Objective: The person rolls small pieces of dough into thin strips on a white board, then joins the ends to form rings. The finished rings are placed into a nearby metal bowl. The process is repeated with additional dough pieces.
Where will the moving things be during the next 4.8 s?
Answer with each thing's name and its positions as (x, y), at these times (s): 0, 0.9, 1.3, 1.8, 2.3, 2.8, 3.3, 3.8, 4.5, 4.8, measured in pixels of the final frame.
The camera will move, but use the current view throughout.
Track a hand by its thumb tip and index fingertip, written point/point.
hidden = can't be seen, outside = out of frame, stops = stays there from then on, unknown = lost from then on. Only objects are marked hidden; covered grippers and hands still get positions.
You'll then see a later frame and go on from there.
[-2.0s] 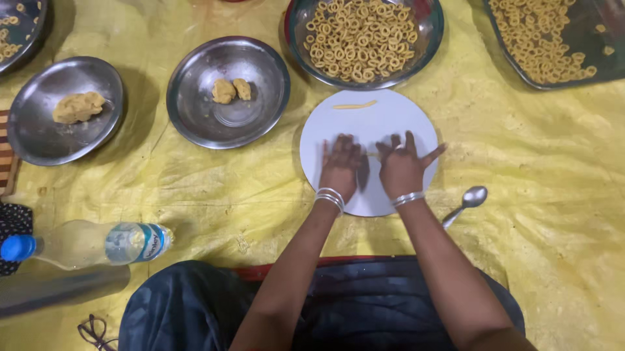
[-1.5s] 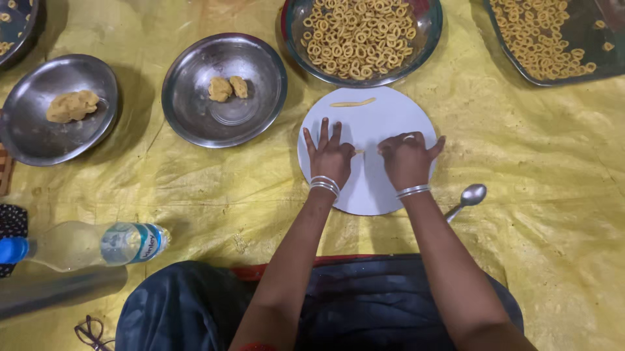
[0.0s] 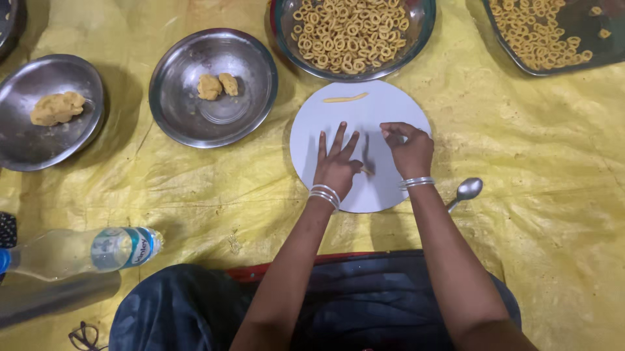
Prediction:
thin yellow dough piece: (366, 170) (364, 153) (364, 147) (360, 147) (367, 151) (362, 151) (356, 155) (354, 158) (356, 150) (368, 144)
left hand: (358, 171)/(358, 174) (351, 159)/(353, 160) (349, 145)/(353, 130) (333, 130)/(333, 116) (337, 132)/(337, 119) (338, 134)/(336, 122) (336, 130)/(337, 120) (331, 133)/(352, 125) (333, 135)/(324, 113) (326, 127)/(324, 111)
right hand: (386, 132)/(385, 126) (376, 147)/(374, 145) (383, 143)/(382, 137) (350, 177)/(375, 137) (390, 152)/(390, 155) (378, 149)/(368, 138) (366, 156)/(356, 151) (358, 146)/(357, 135) (364, 153)/(365, 148) (362, 160)/(370, 132)

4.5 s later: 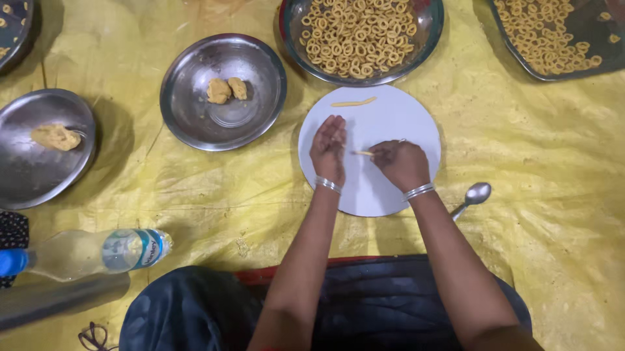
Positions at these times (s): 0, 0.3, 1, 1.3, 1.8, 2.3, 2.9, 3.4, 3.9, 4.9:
thin yellow dough piece: (364, 153) (376, 148) hidden hidden hidden hidden (375, 155) (366, 147) (362, 146) (362, 162)
small yellow dough strip: hidden (336, 131) (342, 118) stops
left hand: (341, 139)/(332, 117) (334, 131)/(332, 115) (336, 127)/(335, 114) (336, 127)/(335, 115) (333, 126)/(332, 114) (332, 126)/(332, 113) (332, 125)/(332, 113) (364, 160)/(368, 159) (355, 145)/(359, 146) (359, 157)/(353, 145)
right hand: (373, 156)/(373, 152) (370, 164)/(378, 136) (344, 168)/(375, 130) (344, 174)/(374, 139) (342, 169)/(373, 132) (345, 171)/(374, 134) (372, 160)/(373, 154) (377, 141)/(377, 135) (368, 147)/(369, 143) (372, 145)/(372, 134)

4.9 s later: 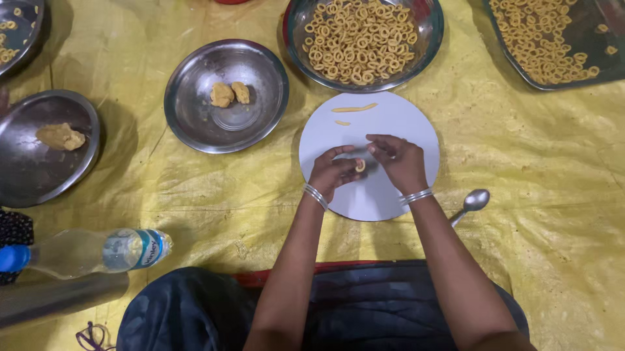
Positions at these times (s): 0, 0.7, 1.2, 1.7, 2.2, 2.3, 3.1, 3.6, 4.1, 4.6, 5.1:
thin yellow dough piece: (360, 166) (348, 72) hidden hidden hidden hidden hidden hidden hidden hidden hidden
small yellow dough strip: (343, 123) (343, 123) (343, 123) (352, 133) (361, 143) (363, 145) (363, 151) (364, 155) (364, 155) hidden hidden
left hand: (358, 161)/(352, 149) (349, 75)/(349, 64) (344, 85)/(340, 46) (345, 104)/(347, 100) (354, 152)/(352, 150) (362, 162)/(359, 155) (365, 142)/(371, 142) (354, 132)/(360, 133) (349, 131)/(364, 116) (362, 168)/(365, 160) (368, 167)/(367, 166)
right hand: (370, 149)/(371, 138) (376, 146)/(376, 140) (373, 147)/(372, 141) (373, 146)/(372, 141) (386, 140)/(384, 134) (393, 135)/(391, 131) (380, 146)/(382, 135) (382, 151)/(381, 145) (391, 145)/(384, 132) (398, 140)/(396, 126) (400, 134)/(400, 125)

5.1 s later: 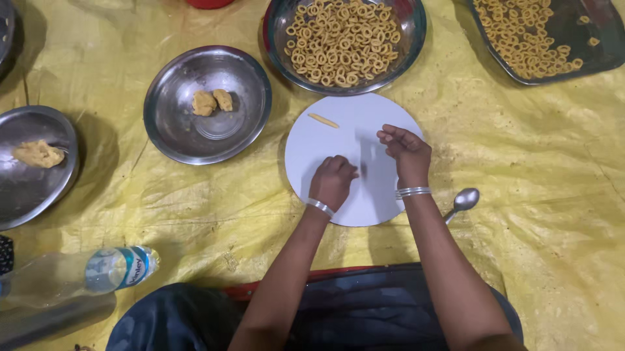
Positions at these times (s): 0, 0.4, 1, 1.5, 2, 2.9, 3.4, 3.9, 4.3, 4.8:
left hand: (355, 173)/(354, 172) (378, 177)/(369, 138) (387, 211)/(377, 165) (382, 142)/(368, 101) (385, 195)/(372, 155) (312, 172)/(311, 153) (310, 168)/(313, 160) (310, 168)/(314, 161) (308, 164)/(313, 159) (309, 163)/(315, 159)
right hand: (386, 138)/(386, 129) (391, 138)/(389, 129) (399, 137)/(400, 126) (397, 138)/(400, 125) (403, 137)/(410, 122) (325, 190)/(339, 150) (325, 201)/(341, 158) (326, 213)/(350, 173) (323, 206)/(351, 167) (320, 202)/(341, 165)

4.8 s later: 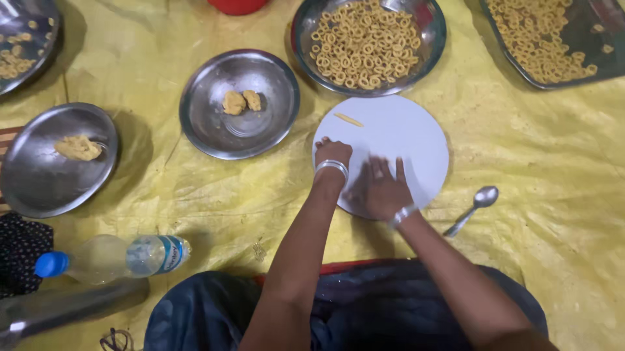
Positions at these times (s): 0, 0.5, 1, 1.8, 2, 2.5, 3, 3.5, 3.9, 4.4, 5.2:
right hand: (350, 194)/(370, 159) (369, 183)/(391, 147) (364, 186)/(392, 153) (355, 187)/(383, 148) (364, 198)/(377, 165) (350, 217)/(366, 172) (354, 211)/(368, 171) (343, 202)/(353, 159) (339, 206)/(354, 156) (352, 194)/(367, 153) (347, 194)/(363, 151)

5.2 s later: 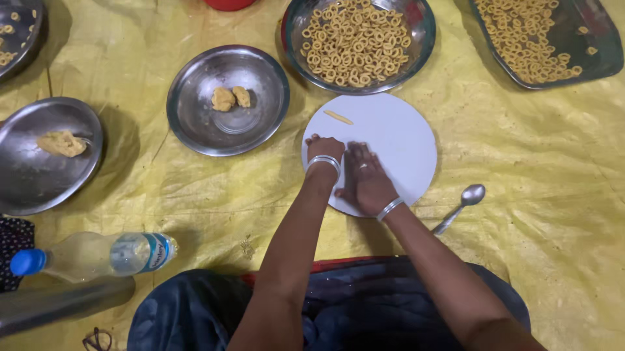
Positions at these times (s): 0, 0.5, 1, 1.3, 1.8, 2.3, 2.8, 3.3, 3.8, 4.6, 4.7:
small yellow dough strip: (347, 151) (358, 146) (366, 144) (362, 142) (362, 150) (362, 158) (361, 144) (365, 143) (370, 142) (361, 145) (358, 143)
left hand: (329, 158)/(334, 154) (328, 159)/(334, 153) (328, 159)/(333, 153) (329, 158)/(335, 152) (327, 159)/(332, 155) (328, 158)/(333, 155) (330, 157)/(335, 153) (331, 159)/(335, 154) (331, 160)/(334, 154) (339, 168)/(349, 156) (342, 161)/(359, 146)
right hand: (337, 191)/(352, 148) (341, 190)/(366, 147) (349, 179)/(375, 138) (344, 184)/(366, 144) (348, 179)/(376, 137) (369, 154)/(385, 124) (343, 188)/(368, 145) (352, 182)/(361, 141) (355, 170)/(373, 136) (367, 161)/(371, 159) (371, 158)/(374, 157)

